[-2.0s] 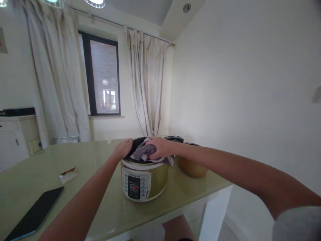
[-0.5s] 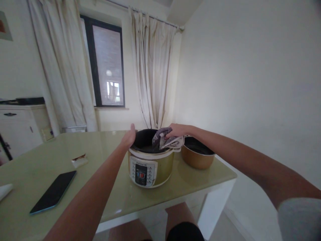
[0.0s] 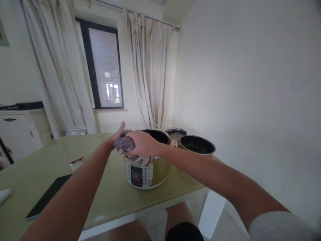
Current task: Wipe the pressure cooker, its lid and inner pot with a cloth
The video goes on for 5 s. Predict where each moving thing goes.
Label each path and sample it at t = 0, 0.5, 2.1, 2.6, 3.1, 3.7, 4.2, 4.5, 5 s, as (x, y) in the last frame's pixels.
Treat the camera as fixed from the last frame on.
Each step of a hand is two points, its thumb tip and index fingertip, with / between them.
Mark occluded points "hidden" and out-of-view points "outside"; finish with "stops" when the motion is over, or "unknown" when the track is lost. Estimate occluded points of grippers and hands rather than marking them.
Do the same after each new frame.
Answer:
purple-grey patterned cloth: (129, 146) (137, 149) (148, 147) (148, 148) (148, 148) (143, 145) (156, 142) (163, 139) (176, 138)
left hand: (126, 121)/(134, 136) (129, 122)/(135, 134) (133, 134)/(135, 134) (133, 133)/(136, 135) (132, 133)/(136, 134) (131, 132)/(135, 135) (138, 130)/(141, 130) (167, 142)/(166, 131) (178, 145)/(178, 137)
right hand: (126, 153)/(125, 139) (140, 158)/(136, 149) (148, 148)/(145, 146) unknown

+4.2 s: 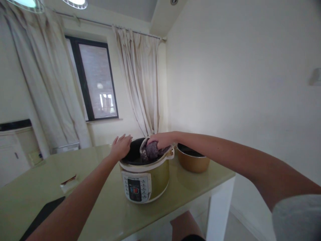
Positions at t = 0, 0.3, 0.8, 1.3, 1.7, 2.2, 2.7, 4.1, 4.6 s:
purple-grey patterned cloth: (152, 151) (159, 146) (172, 144) (173, 146) (141, 155) (125, 147) (133, 152) (177, 134) (171, 158)
left hand: (133, 139)/(136, 139) (164, 149)/(162, 138) (175, 151)/(174, 143) (176, 152)/(175, 143) (140, 159)/(143, 149) (124, 143)/(122, 138) (133, 154)/(137, 145) (151, 160)/(141, 162) (148, 159)/(140, 161)
right hand: (158, 149)/(148, 150) (170, 154)/(157, 137) (176, 158)/(166, 143) (174, 157)/(171, 135) (157, 173)/(153, 153) (148, 161)/(156, 157) (154, 160)/(154, 153) (179, 127)/(185, 122) (165, 148)/(169, 135)

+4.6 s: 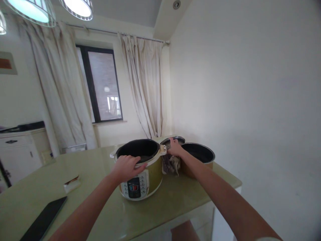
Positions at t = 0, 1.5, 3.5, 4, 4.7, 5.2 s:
copper-coloured inner pot: (198, 159) (132, 142) (140, 157) stops
white and maroon cooker lid: (173, 141) (173, 141) (171, 141) (158, 120) (123, 112) (130, 125)
left hand: (145, 164)/(138, 165) (116, 132)/(114, 128) (119, 152)/(126, 153) (121, 139)/(123, 136) (104, 117)/(113, 119) (119, 127)/(125, 128)
right hand: (165, 153)/(169, 139) (147, 142)/(147, 141) (177, 144)/(180, 143) (172, 124)/(175, 121) (152, 121)/(156, 116) (158, 128)/(157, 119)

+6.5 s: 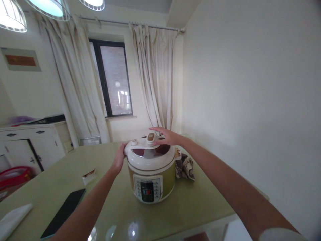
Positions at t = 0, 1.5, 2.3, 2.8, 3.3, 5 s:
left hand: (125, 142)/(132, 143) (126, 150)/(127, 146) (126, 151)/(129, 147) (125, 153)/(127, 149) stops
right hand: (154, 143)/(149, 130) (152, 144)/(144, 140) (146, 142)/(144, 136) (146, 145)/(142, 139) (141, 135)/(149, 131) (138, 143)/(148, 136)

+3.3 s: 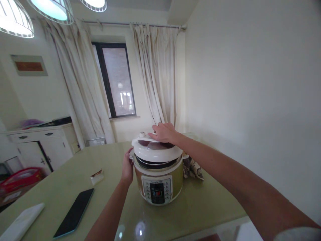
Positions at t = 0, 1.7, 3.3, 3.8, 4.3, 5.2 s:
purple-grey patterned cloth: (193, 169) (193, 169) (193, 169) (193, 169) (186, 167) (219, 173)
gold and white pressure cooker body: (159, 179) (159, 179) (159, 179) (159, 179) (161, 181) (172, 177)
white and maroon cooker lid: (157, 146) (155, 153) (154, 153) (155, 153) (155, 152) (169, 150)
left hand: (130, 152)/(133, 148) (130, 152)/(132, 148) (123, 145)/(134, 142) (127, 144)/(135, 144) (135, 169)/(131, 158) (160, 182)/(152, 165)
right hand: (147, 134)/(155, 131) (144, 142)/(154, 135) (144, 140)/(152, 136) (148, 142)/(152, 135) (184, 168)/(186, 155) (219, 175)/(221, 168)

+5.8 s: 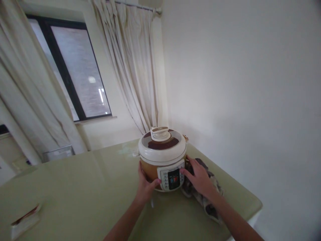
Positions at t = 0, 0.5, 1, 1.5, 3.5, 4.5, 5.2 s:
gold and white pressure cooker body: (164, 171) (168, 154) (168, 153) (168, 153) (122, 218) (121, 215) (121, 215)
white and maroon cooker lid: (162, 144) (167, 132) (167, 131) (167, 131) (122, 169) (119, 171) (122, 170)
left hand: (158, 177)/(140, 160) (165, 161)/(152, 151) (152, 185)/(153, 196) (155, 175)/(156, 181) (88, 157)/(94, 162) (78, 154)/(101, 154) (79, 156)/(103, 156)
right hand: (181, 167)/(183, 154) (181, 153)/(184, 146) (185, 166)/(183, 165) (194, 142)/(188, 155) (126, 145)/(130, 135) (96, 159)/(116, 149) (104, 150)/(118, 144)

